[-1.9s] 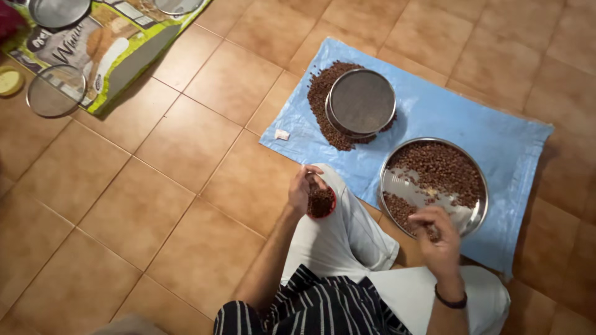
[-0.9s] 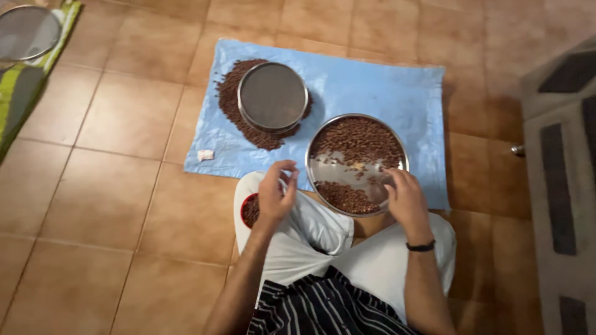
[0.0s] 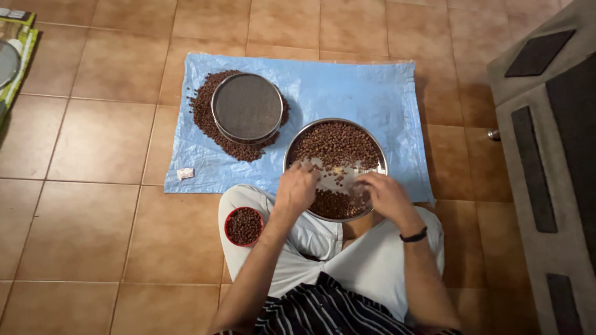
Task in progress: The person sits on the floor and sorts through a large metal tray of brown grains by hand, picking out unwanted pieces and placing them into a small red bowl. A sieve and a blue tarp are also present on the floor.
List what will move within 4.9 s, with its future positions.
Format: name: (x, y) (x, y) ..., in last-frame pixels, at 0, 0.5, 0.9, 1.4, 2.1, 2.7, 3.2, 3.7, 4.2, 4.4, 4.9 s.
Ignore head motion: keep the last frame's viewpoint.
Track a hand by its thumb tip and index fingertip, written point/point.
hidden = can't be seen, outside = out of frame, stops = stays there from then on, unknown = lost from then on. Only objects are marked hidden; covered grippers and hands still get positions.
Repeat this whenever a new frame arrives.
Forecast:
left hand: (311, 181)/(317, 177) (310, 182)/(319, 176) (326, 186)/(332, 181) (305, 169)/(310, 163) (292, 170)/(295, 164) (278, 166)/(280, 159) (295, 168)/(292, 159) (298, 165)/(304, 157) (305, 157)/(311, 149) (307, 158)/(311, 150) (301, 150)/(300, 148)
right hand: (366, 187)/(355, 180) (372, 191)/(368, 188) (363, 201)/(364, 196) (353, 191)/(346, 180) (329, 188)/(321, 174) (329, 181)/(320, 170) (322, 170)/(309, 161) (344, 169)/(335, 156) (335, 162)/(332, 156) (329, 154)/(321, 147) (318, 155)/(315, 150)

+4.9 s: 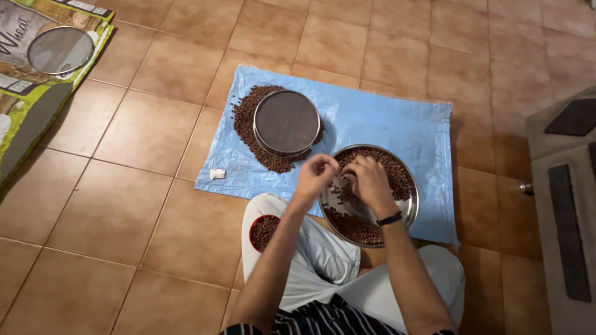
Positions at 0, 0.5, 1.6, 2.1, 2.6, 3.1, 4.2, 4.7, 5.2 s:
small handful of brown grains: hidden (304, 178) hidden hidden hidden (316, 193) hidden hidden hidden
small handful of brown grains: hidden hidden hidden hidden hidden hidden (393, 202) (400, 205) (407, 209)
left hand: (336, 169)/(335, 167) (304, 166)/(307, 170) (329, 178)/(323, 181) (335, 194)/(343, 187) (332, 196)/(341, 187) (318, 181)/(322, 185) (338, 201)/(340, 198) (345, 198)/(344, 194) (339, 203)/(341, 200)
right hand: (349, 177)/(346, 171) (348, 176)/(346, 173) (362, 196)/(356, 182) (377, 205)/(379, 199) (359, 196)/(351, 186) (356, 199)/(353, 194) (389, 190)/(386, 188) (369, 209)/(362, 200) (412, 201)/(409, 198)

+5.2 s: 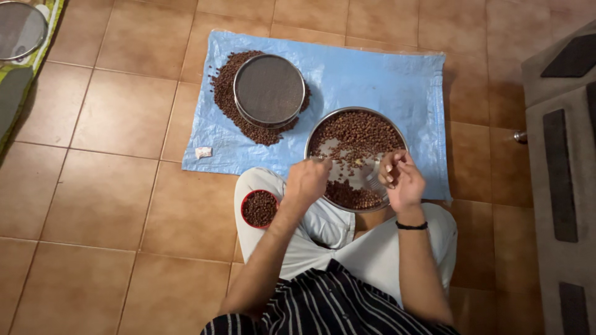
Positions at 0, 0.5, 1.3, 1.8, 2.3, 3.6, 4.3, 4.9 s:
left hand: (325, 172)/(326, 169) (327, 166)/(325, 165) (337, 164)/(341, 158) (340, 160)/(343, 157) (338, 150)/(341, 151) (351, 163)/(356, 161) (348, 162)/(352, 157) (323, 139)/(324, 142)
right hand: (398, 165)/(395, 161) (360, 165)/(355, 155) (356, 174)/(355, 167) (397, 164)/(395, 162) (369, 161)/(363, 152) (374, 158)/(372, 154) (369, 163)/(365, 154) (360, 161)/(359, 153)

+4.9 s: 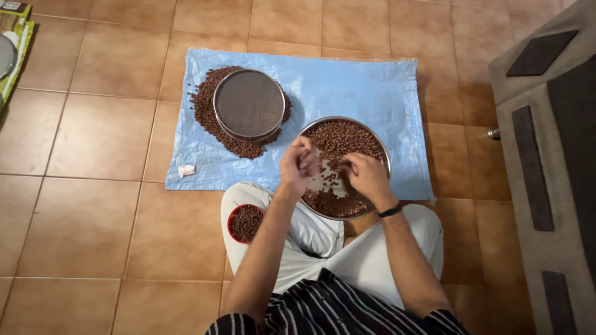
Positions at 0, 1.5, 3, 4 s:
small handful of brown grains: (302, 162) hidden (219, 211) hidden
small handful of brown grains: hidden (382, 171) (338, 207) hidden
left hand: (307, 148)/(308, 151) (318, 166)/(321, 162) (203, 199)/(222, 200) (249, 184)/(253, 179)
right hand: (344, 168)/(343, 160) (382, 159)/(378, 158) (323, 201)/(319, 199) (363, 170)/(364, 161)

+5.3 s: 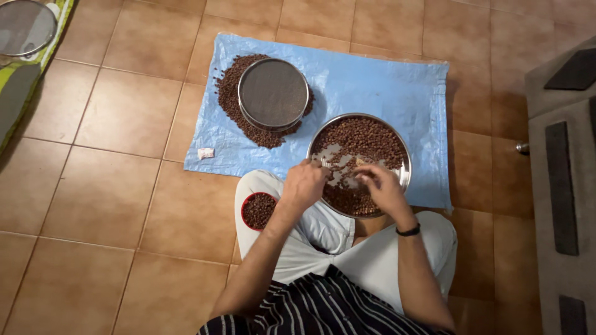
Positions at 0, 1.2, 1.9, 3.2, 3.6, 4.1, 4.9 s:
left hand: (322, 178)/(324, 176) (289, 168)/(291, 162) (306, 171)/(309, 165) (319, 171)/(332, 165) (319, 157)/(324, 152) (337, 154)/(342, 149) (339, 159)/(344, 148)
right hand: (361, 179)/(354, 169) (331, 173)/(321, 162) (346, 179)/(337, 167) (371, 167)/(365, 157) (359, 165)/(348, 156) (370, 173)/(367, 164) (368, 162)/(365, 154)

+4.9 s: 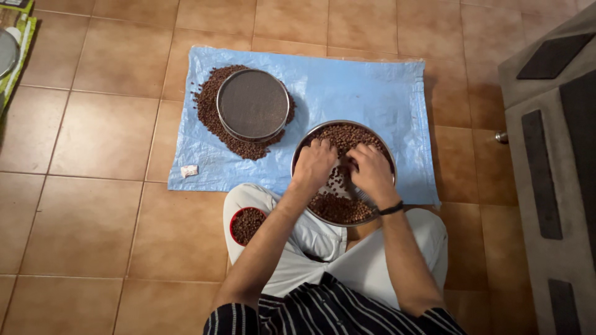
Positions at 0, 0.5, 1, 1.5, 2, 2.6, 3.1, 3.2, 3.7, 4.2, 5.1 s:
left hand: (324, 163)/(327, 152) (302, 144)/(303, 147) (311, 155)/(313, 150) (311, 162)/(319, 151) (225, 145)/(222, 144) (213, 156)/(214, 155) (206, 157)/(211, 164) (243, 176)/(245, 181) (320, 196)/(332, 219) (298, 170)/(295, 167) (291, 158)/(296, 172)
right hand: (352, 164)/(349, 157) (348, 163)/(349, 161) (355, 152)/(352, 149) (342, 161)/(342, 155) (366, 154)/(362, 153) (268, 194)/(266, 192) (351, 161)/(346, 163) (362, 162)/(354, 165) (341, 208)/(331, 202) (337, 173)/(338, 171) (357, 176)/(357, 173)

